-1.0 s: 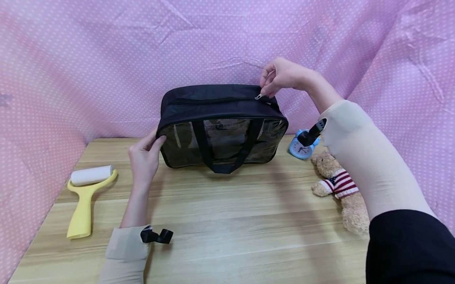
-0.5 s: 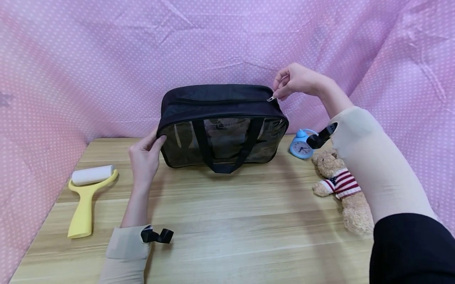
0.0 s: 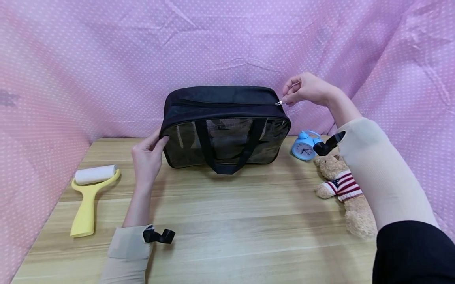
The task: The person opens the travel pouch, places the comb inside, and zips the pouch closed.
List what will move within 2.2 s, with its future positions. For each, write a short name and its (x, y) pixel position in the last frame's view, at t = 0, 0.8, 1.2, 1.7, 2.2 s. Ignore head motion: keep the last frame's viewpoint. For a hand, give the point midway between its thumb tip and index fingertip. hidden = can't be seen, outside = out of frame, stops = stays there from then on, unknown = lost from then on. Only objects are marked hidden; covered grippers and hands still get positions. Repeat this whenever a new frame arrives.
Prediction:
right hand: (284, 98) (290, 105) (292, 112) (290, 121) (284, 126)

